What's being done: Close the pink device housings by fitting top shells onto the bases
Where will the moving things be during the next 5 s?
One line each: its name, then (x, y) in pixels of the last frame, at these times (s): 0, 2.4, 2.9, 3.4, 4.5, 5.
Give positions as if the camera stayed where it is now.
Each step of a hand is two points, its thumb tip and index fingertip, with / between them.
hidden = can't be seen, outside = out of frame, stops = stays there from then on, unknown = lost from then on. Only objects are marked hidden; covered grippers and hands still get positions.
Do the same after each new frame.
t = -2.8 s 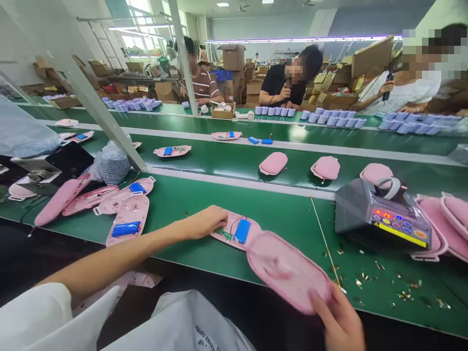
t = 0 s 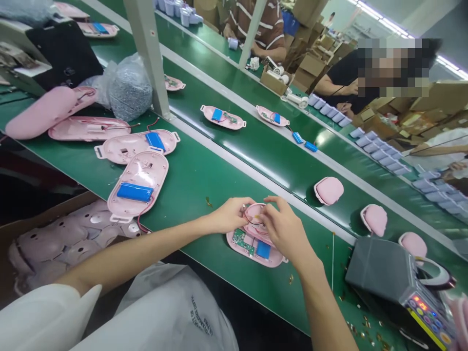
pink top shell: (260, 221) (311, 167) stops
pink base with battery and circuit board: (223, 118) (256, 228) (264, 257) (266, 254) (257, 254) (257, 254)
pink top shell: hidden hidden hidden outside (262, 228) (270, 223)
left hand: (252, 221)/(259, 215) (269, 211)/(254, 191) (257, 259)/(253, 255) (253, 248)/(250, 254) (254, 221)/(257, 220) (253, 230)/(259, 211)

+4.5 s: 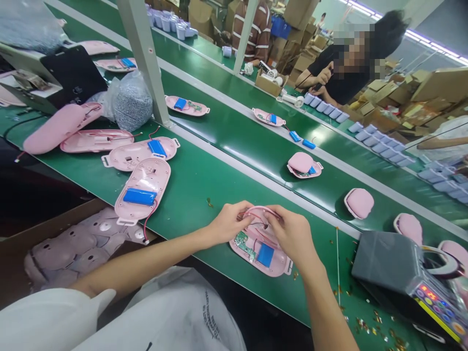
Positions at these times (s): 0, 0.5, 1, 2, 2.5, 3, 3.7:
pink top shell: (262, 224) (269, 220) (260, 224) (264, 226) (274, 230) (280, 231) (258, 220)
left hand: (253, 218)/(256, 217) (253, 226)/(258, 208) (256, 220)/(259, 223) (266, 224)/(258, 222) (269, 220)/(258, 219) (272, 221)/(266, 217) (256, 216)/(261, 214)
right hand: (267, 214)/(261, 213) (281, 211)/(276, 209) (271, 217)/(264, 210) (266, 222)/(265, 218) (392, 282)/(364, 269) unknown

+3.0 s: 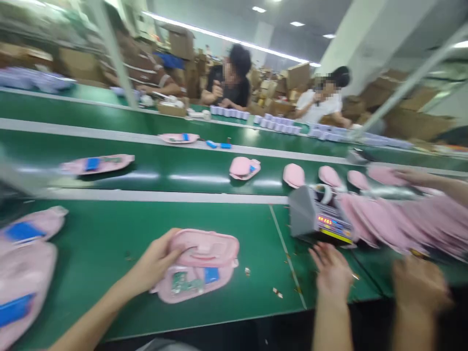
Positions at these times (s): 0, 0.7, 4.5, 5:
left hand: (188, 245)/(190, 241) (173, 248)/(183, 241) unknown

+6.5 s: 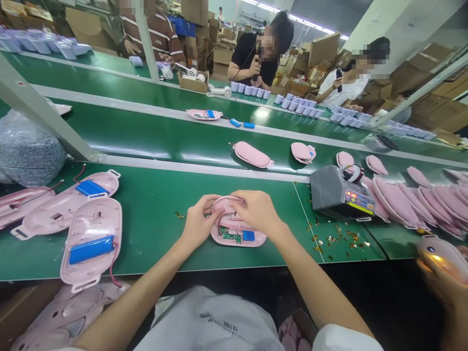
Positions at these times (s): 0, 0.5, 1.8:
left hand: (225, 209)/(218, 199) (232, 210)/(225, 208) (217, 213)/(224, 203)
right hand: (230, 203)/(228, 201) (236, 206)/(240, 203) (226, 204)/(226, 210)

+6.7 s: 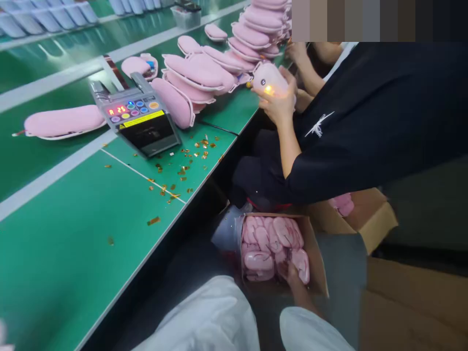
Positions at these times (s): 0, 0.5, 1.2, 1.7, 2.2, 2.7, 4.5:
pink base with battery and circuit board: hidden outside (24, 342) outside outside outside outside
pink top shell: hidden hidden (48, 273) outside hidden outside outside

